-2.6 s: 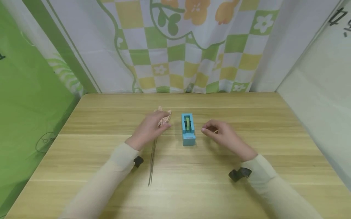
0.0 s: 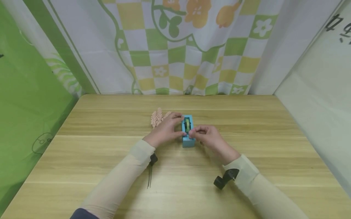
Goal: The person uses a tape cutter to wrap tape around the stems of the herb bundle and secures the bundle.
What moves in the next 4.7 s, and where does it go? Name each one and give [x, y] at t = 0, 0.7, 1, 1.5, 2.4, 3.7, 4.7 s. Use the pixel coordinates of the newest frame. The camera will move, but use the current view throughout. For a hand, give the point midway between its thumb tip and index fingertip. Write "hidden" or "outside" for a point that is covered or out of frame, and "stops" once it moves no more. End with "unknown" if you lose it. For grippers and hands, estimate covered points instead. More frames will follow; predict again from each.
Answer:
right hand: [192, 133] [191, 134] [191, 136] [192, 140] [192, 146] [193, 154] [193, 162]

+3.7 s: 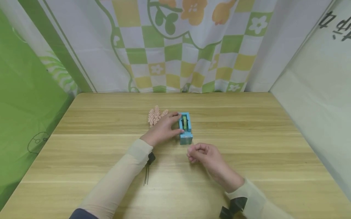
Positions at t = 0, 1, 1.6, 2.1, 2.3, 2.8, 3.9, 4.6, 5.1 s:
pink herb bundle with thin stems: [155, 117] [155, 117] [155, 117] [155, 117] [155, 117] [155, 117] [156, 120] [158, 107] [164, 110]
right hand: [191, 151] [190, 159] [190, 164] [191, 168] stops

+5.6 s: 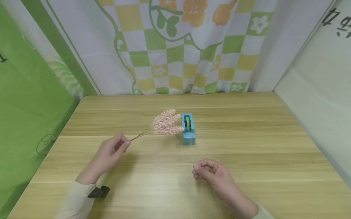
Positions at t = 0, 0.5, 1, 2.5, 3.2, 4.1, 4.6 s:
pink herb bundle with thin stems: [164, 124] [164, 151] [179, 157] [228, 152] [232, 153] stops
left hand: [132, 144] [129, 163] [142, 164] [188, 156] [191, 159] [191, 160] [193, 156]

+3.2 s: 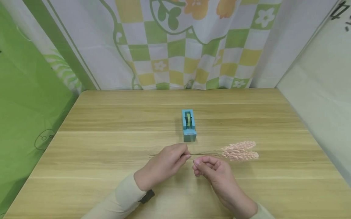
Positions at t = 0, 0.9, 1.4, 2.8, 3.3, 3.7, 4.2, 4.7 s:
right hand: [196, 162] [195, 159] [195, 158] [196, 152] stops

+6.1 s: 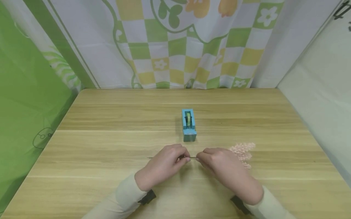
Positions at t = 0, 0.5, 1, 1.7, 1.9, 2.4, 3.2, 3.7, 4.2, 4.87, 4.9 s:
left hand: [192, 159] [192, 159] [191, 159] [192, 156] [192, 156] [192, 155] [191, 155] [191, 153] stops
right hand: [199, 159] [200, 159] [199, 158] [199, 157] [198, 155] [199, 155] [198, 154] [198, 153] [198, 153] [197, 150] [197, 150]

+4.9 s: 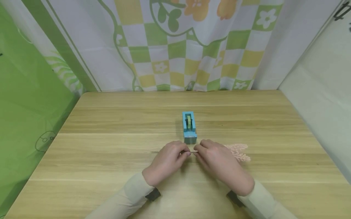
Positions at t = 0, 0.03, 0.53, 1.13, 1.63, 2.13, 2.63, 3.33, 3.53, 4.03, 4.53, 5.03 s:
pink herb bundle with thin stems: [237, 152] [237, 152] [233, 149] [237, 154] [236, 151] [234, 147] [232, 144] [231, 144] [231, 144] [229, 143] stops
left hand: [192, 153] [192, 153] [192, 151] [192, 151] [192, 150] [192, 149] [193, 149] [193, 147] [193, 147] [191, 145] [189, 129] [190, 128]
right hand: [198, 153] [197, 153] [198, 153] [197, 152] [197, 151] [198, 149] [199, 149] [196, 146] [194, 145] stops

